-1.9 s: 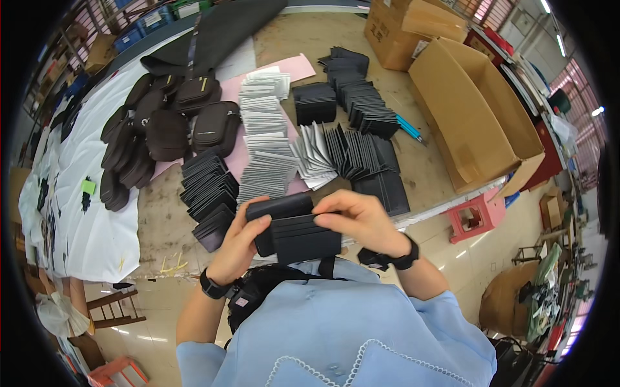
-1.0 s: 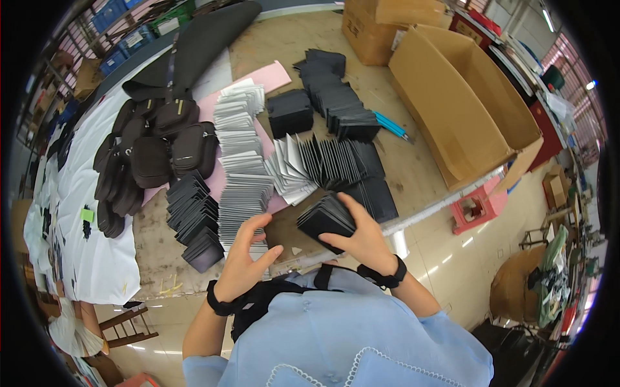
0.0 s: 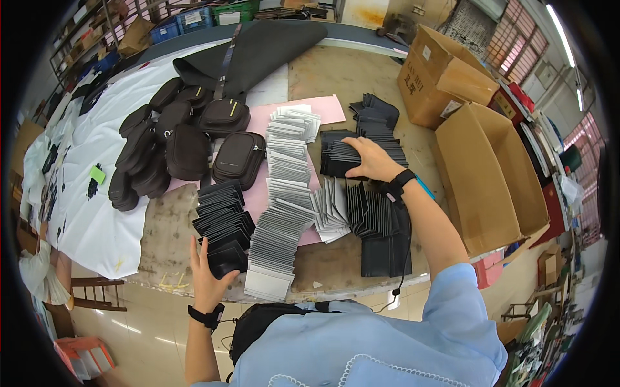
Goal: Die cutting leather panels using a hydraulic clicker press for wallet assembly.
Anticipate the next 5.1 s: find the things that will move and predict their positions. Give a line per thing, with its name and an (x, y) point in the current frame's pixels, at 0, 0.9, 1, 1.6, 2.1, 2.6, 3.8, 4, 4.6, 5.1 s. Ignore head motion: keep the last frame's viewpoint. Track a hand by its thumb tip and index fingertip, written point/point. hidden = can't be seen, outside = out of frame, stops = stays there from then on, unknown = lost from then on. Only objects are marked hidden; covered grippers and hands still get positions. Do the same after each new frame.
large open cardboard box: (492, 179) (492, 179) (492, 179) (492, 179) (496, 188) (497, 193) (501, 188) stops
left hand: (236, 274)/(204, 239) (241, 268)/(207, 232) (240, 265)/(209, 229) (211, 257)/(201, 233) (370, 321)/(380, 309) (505, 262)/(513, 244) (512, 247)/(506, 247) stops
right hand: (349, 174)/(346, 140) (337, 167)/(334, 137) (335, 167)/(332, 142) (452, 230)/(453, 218) (526, 232)/(528, 225) (517, 230)/(518, 228) (479, 177)/(476, 171) (490, 155)/(489, 153) (472, 179)/(474, 171) (476, 180)/(481, 161)

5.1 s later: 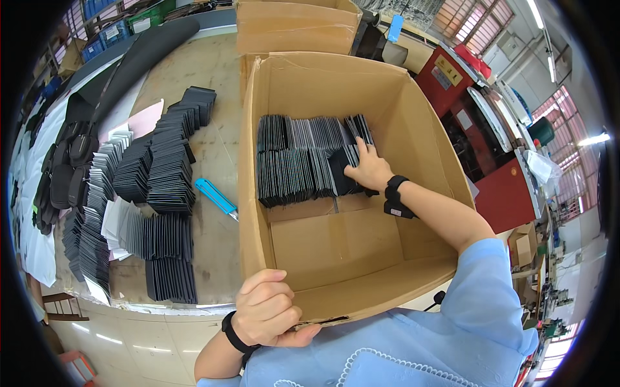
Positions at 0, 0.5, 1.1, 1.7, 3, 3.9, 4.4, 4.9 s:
thick stack of black leather panels: (351, 169) (350, 171) (386, 138) (376, 170) (370, 172) (397, 167) (313, 134) (144, 202)
right hand: (348, 170)/(365, 140) (345, 179)/(356, 141) (405, 143)/(367, 91) (416, 168)/(360, 87) (376, 163)/(355, 109) (406, 145)/(366, 101) (326, 84)/(290, 37) (327, 147)/(337, 147)

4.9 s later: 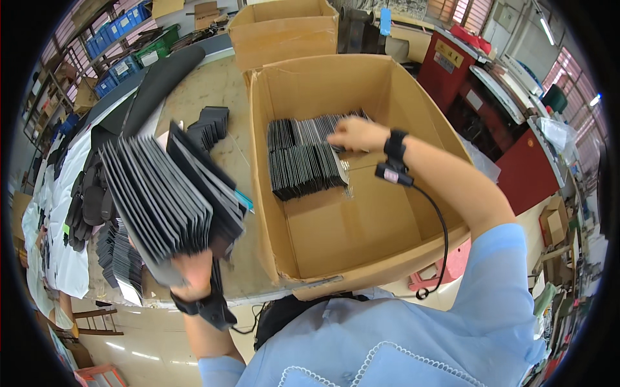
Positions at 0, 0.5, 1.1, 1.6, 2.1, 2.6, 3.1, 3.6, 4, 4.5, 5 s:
thick stack of black leather panels: (170, 198) (173, 254) (180, 260) (182, 256) (184, 252) (182, 263) (169, 243) (322, 367) outside outside outside
thin stack of white-backed black panels: (332, 164) (336, 161) (341, 163) (334, 163) (337, 162) (340, 162) (552, 173) outside outside outside hidden
left hand: (145, 245)/(149, 205) (186, 273)/(146, 268) (164, 282)/(155, 265) (174, 277)/(155, 263) (157, 276)/(157, 252) (147, 282)/(160, 254) (199, 235)/(222, 219) (398, 295)/(418, 296) outside outside unknown
right hand: (325, 138)/(336, 138) (335, 170)/(346, 153) (339, 166)/(357, 148) (328, 167)/(345, 149) (327, 170)/(344, 144) (337, 170)/(349, 146) (565, 219)/(552, 170) outside outside outside unknown

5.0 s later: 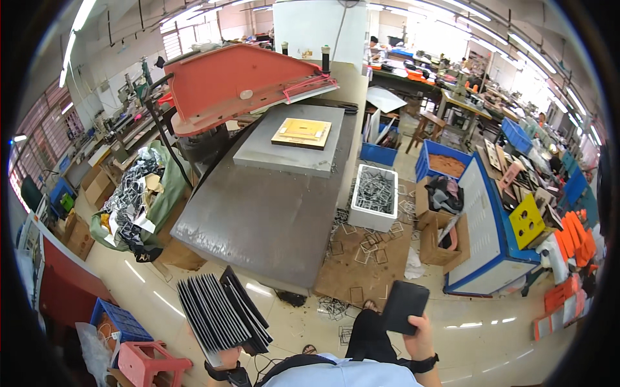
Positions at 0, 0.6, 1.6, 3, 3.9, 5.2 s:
thick stack of black leather panels: (223, 312) (244, 312) (278, 326) (303, 269) (289, 244) (293, 200)
thin stack of white-backed black panels: (405, 308) (397, 188) (258, 194) (291, 204) (242, 184) (246, 158)
left hand: (191, 323)/(204, 304) (282, 314)/(257, 300) (294, 352)/(268, 335) (301, 293)/(288, 274) (286, 245)/(272, 252) (312, 213)/(268, 192)
right hand: (412, 318)/(411, 300) (407, 199)/(390, 186) (260, 194)/(245, 185) (301, 205)/(274, 207) (243, 181)/(221, 176) (315, 186)/(276, 173)

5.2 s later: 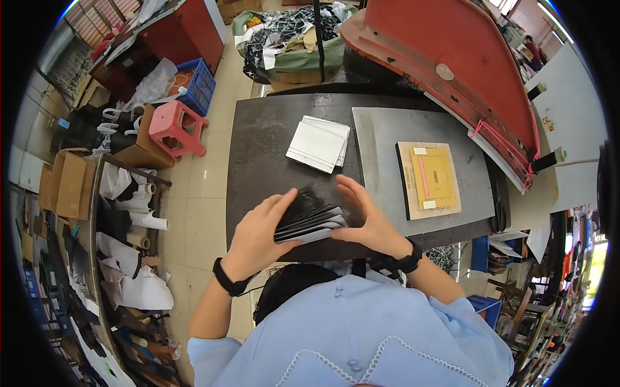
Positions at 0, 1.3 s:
thick stack of black leather panels: (308, 217) (317, 175)
left hand: (297, 244)/(293, 189) (298, 212)/(319, 165)
right hand: (333, 237)/(337, 181) (346, 198)/(351, 177)

